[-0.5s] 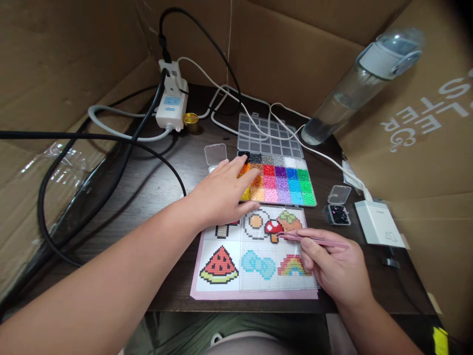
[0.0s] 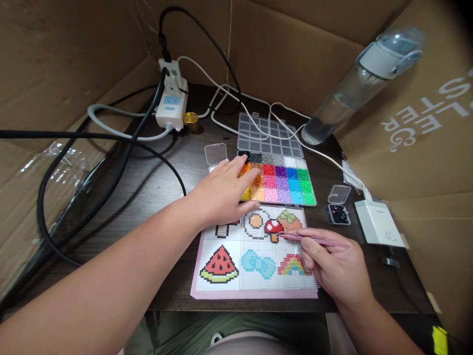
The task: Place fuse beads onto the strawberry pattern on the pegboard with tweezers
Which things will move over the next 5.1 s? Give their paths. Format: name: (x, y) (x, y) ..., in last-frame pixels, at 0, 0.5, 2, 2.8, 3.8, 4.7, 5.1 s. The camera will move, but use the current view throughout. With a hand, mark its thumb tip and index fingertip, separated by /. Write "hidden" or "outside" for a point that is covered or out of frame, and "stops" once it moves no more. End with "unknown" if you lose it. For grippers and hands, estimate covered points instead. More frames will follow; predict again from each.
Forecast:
pink tweezers: (312, 240) (312, 239) (318, 244) (324, 238) (318, 239) stops
left hand: (257, 204)/(259, 172) (258, 204)/(259, 172) (284, 228)/(288, 238) (279, 221)/(277, 231) (222, 186)/(206, 199) (199, 194)/(197, 203) (200, 194)/(198, 203)
right hand: (300, 239)/(293, 232) (301, 239)/(294, 232) (312, 246)/(313, 235) (317, 240)/(314, 229) (308, 236)/(301, 233) (306, 239)/(296, 234) (305, 239)/(295, 235)

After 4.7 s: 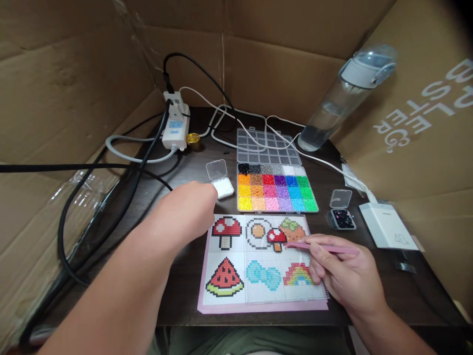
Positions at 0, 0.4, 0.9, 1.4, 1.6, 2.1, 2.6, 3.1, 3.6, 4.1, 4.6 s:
left hand: (204, 208)/(203, 216) (205, 208)/(204, 217) (208, 206)/(207, 214) (213, 193)/(211, 201) (213, 192)/(213, 199) (215, 191)/(216, 196) (218, 192)/(217, 196) (222, 191)/(224, 199) (234, 192)/(233, 194) (259, 203)/(258, 181) (262, 208)/(263, 180)

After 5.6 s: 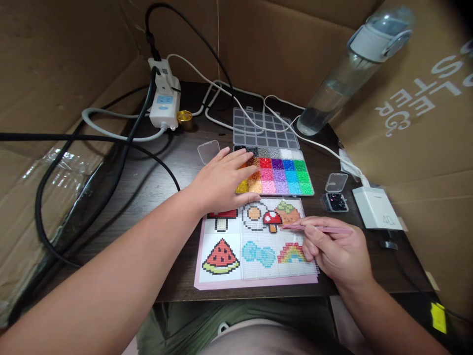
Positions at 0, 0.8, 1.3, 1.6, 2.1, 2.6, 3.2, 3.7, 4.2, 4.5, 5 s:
pink tweezers: (316, 228) (313, 229) (312, 229) (311, 229) (313, 228) (314, 227) (313, 227) (349, 207) (280, 177) stops
right hand: (305, 227)/(298, 224) (300, 227)/(292, 224) (299, 228)/(290, 225) (299, 228)/(290, 225) (301, 228)/(294, 223) (308, 225)/(299, 219) (306, 226)/(297, 219) (335, 205)/(326, 194) (266, 171)/(262, 170) (269, 173)/(266, 172) (266, 174)/(262, 173)

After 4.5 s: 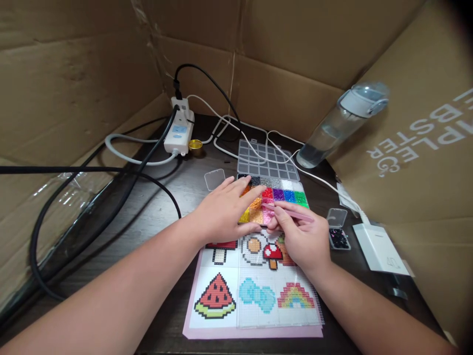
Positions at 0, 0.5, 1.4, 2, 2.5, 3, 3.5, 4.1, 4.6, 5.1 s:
pink tweezers: (286, 210) (283, 210) (281, 210) (281, 210) (281, 210) (281, 210) (282, 209) (283, 210) (289, 212) (300, 216)
right hand: (274, 206)/(270, 203) (270, 206)/(267, 204) (268, 205)/(264, 205) (268, 205)/(265, 204) (266, 206)/(264, 205) (267, 205)/(264, 205) (268, 205)/(266, 206) (271, 205)/(268, 205) (277, 206)/(273, 205) (284, 210)/(280, 210)

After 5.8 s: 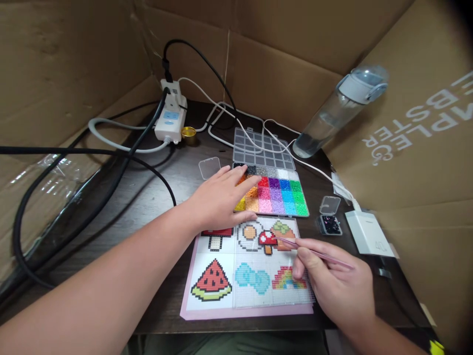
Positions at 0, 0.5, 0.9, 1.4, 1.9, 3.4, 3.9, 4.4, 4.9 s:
pink tweezers: (314, 252) (307, 256) (306, 256) (305, 257) (305, 257) (307, 255) (307, 254) (320, 254) (309, 191)
right hand: (298, 246)/(288, 242) (292, 252)/(282, 247) (291, 252)/(281, 249) (291, 251)/(281, 248) (291, 252)/(281, 249) (292, 248)/(282, 247) (295, 249)/(283, 245) (305, 250)/(295, 240) (300, 189)/(293, 184)

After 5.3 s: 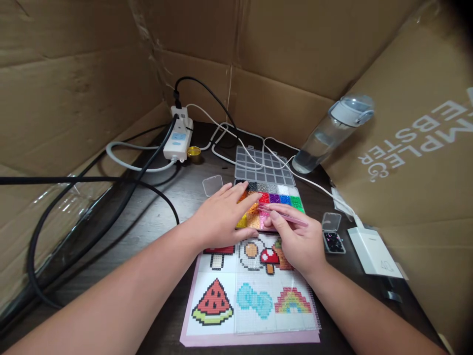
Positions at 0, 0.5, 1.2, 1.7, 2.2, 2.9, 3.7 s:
right hand: (270, 211)/(265, 207) (263, 211)/(259, 207) (260, 212)/(258, 209) (260, 211)/(258, 211) (262, 210)/(259, 210) (263, 210)/(259, 209) (270, 213)/(265, 210)

